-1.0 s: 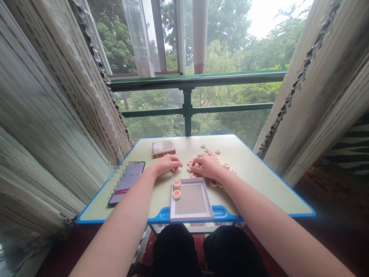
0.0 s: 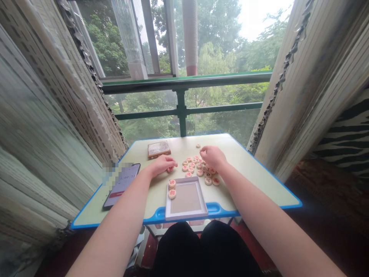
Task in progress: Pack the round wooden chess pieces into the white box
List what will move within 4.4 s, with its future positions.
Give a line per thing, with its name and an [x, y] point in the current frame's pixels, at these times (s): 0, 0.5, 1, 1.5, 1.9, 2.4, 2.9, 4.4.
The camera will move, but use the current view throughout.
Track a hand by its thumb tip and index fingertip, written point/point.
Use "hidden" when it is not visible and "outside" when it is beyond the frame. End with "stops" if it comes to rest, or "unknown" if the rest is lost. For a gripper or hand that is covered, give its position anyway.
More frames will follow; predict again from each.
shallow white box: [186, 199] [186, 199] [186, 199] [186, 199] [186, 199] [186, 199] [189, 195] [192, 194]
round wooden chess piece with red character: hidden hidden hidden [206, 171] [199, 172] [196, 173] [197, 178] [180, 189]
right hand: [203, 153]/[201, 154] [203, 154]/[199, 155] [197, 157]/[195, 158] [202, 163]/[200, 164] [202, 174]/[198, 172] [196, 175]/[196, 173] [200, 183]/[198, 181] [183, 191]/[184, 188]

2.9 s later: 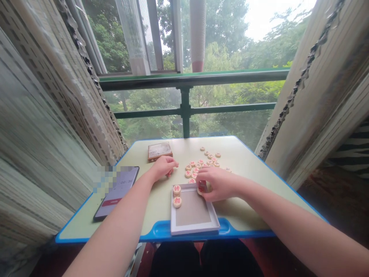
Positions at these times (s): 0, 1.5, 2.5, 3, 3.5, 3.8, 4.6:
round wooden chess piece with red character: [202, 187] [182, 200] stops
left hand: [179, 165]/[177, 167] [178, 164]/[178, 167] [177, 163]/[177, 167] [180, 157]/[177, 166] [181, 159]/[177, 166] stops
right hand: [206, 194]/[203, 191] [186, 204]/[187, 200] [180, 203]/[183, 200] [186, 189]/[187, 189] [192, 185]/[190, 186] [195, 184]/[192, 186] [193, 175]/[192, 177]

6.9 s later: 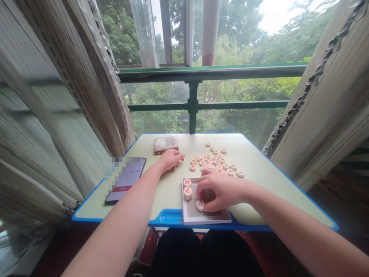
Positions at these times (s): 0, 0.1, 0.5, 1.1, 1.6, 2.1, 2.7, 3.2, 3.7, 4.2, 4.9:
round wooden chess piece with red character: [200, 205] [198, 206] [194, 206] [189, 204] [188, 200] stops
left hand: [187, 155]/[183, 161] [186, 155]/[183, 161] [186, 155]/[183, 160] [186, 155]/[183, 161] [186, 155]/[183, 161] [185, 157]/[182, 162] [183, 159]/[180, 165] [182, 162]/[182, 167] [184, 171]/[187, 174] [182, 170]/[185, 171] [180, 158]/[180, 165]
right hand: [205, 209]/[201, 202] [202, 210]/[200, 203] [201, 208]/[199, 202] [194, 204]/[198, 200] [195, 194]/[198, 195] [229, 155]/[226, 157] [228, 175]/[225, 175] [226, 184]/[222, 179] [229, 190]/[221, 178] [231, 186]/[222, 178] [212, 199]/[208, 187]

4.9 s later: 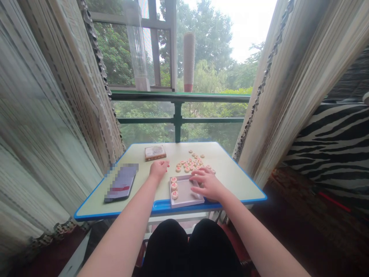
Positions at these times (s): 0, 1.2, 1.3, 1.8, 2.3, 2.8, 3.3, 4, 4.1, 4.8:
left hand: [168, 160]/[168, 167] [168, 160]/[168, 166] [168, 159]/[168, 165] [178, 155]/[177, 160] [186, 162]/[186, 162] [181, 162]/[184, 160] [180, 161]/[183, 161] stops
right hand: [192, 188]/[190, 180] [189, 171]/[188, 174] [189, 171]/[187, 174] [191, 170]/[190, 171] [191, 166]/[189, 167] [195, 162]/[194, 163] [199, 159]/[197, 161] [204, 155]/[200, 155] [205, 156]/[201, 155] [201, 157]/[199, 158]

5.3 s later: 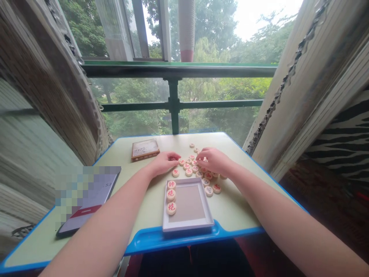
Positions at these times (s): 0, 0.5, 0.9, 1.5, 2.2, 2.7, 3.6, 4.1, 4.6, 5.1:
shallow white box: [187, 205] [187, 205] [187, 205] [190, 197] stops
round wooden chess piece with red character: [176, 173] [176, 173] [176, 173] [176, 173] [170, 152] [183, 155] [186, 162] [187, 160] [178, 199] [176, 199]
left hand: [179, 163]/[181, 159] [175, 162]/[179, 156] [176, 163]/[181, 156] [180, 166]/[175, 165] [176, 154]/[175, 151] [186, 159]/[184, 152] [188, 164]/[188, 163] [184, 166]/[186, 160] [175, 166]/[184, 162] [176, 167]/[183, 164]
right hand: [199, 161]/[197, 163] [194, 165]/[189, 163] [191, 175]/[189, 175] [194, 169]/[191, 173] [196, 174]/[193, 175] [191, 158]/[189, 156] [189, 162]/[188, 162] [189, 164]/[187, 159] [183, 206]/[177, 199] [179, 204]/[176, 198]

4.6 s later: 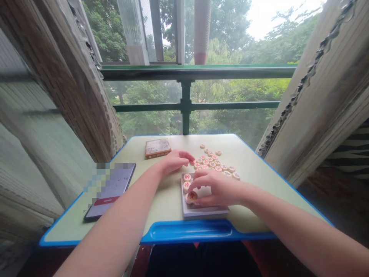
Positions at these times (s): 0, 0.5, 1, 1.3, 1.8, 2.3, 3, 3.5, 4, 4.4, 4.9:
left hand: [187, 165]/[196, 162] [188, 167]/[194, 164] [187, 166]/[194, 165] [185, 167]/[194, 165] [187, 167]/[194, 167] [189, 169]/[195, 170] [189, 163]/[194, 164] [184, 159]/[184, 149] [188, 166]/[192, 161] stops
right hand: [196, 204]/[189, 197] [191, 202]/[188, 196] [197, 197]/[198, 198] [196, 199]/[198, 198] [207, 158]/[207, 162] [210, 175]/[208, 176] [211, 157]/[211, 162] [217, 152]/[215, 157] [207, 159]/[202, 158] [206, 160]/[202, 158] [207, 156]/[204, 152]

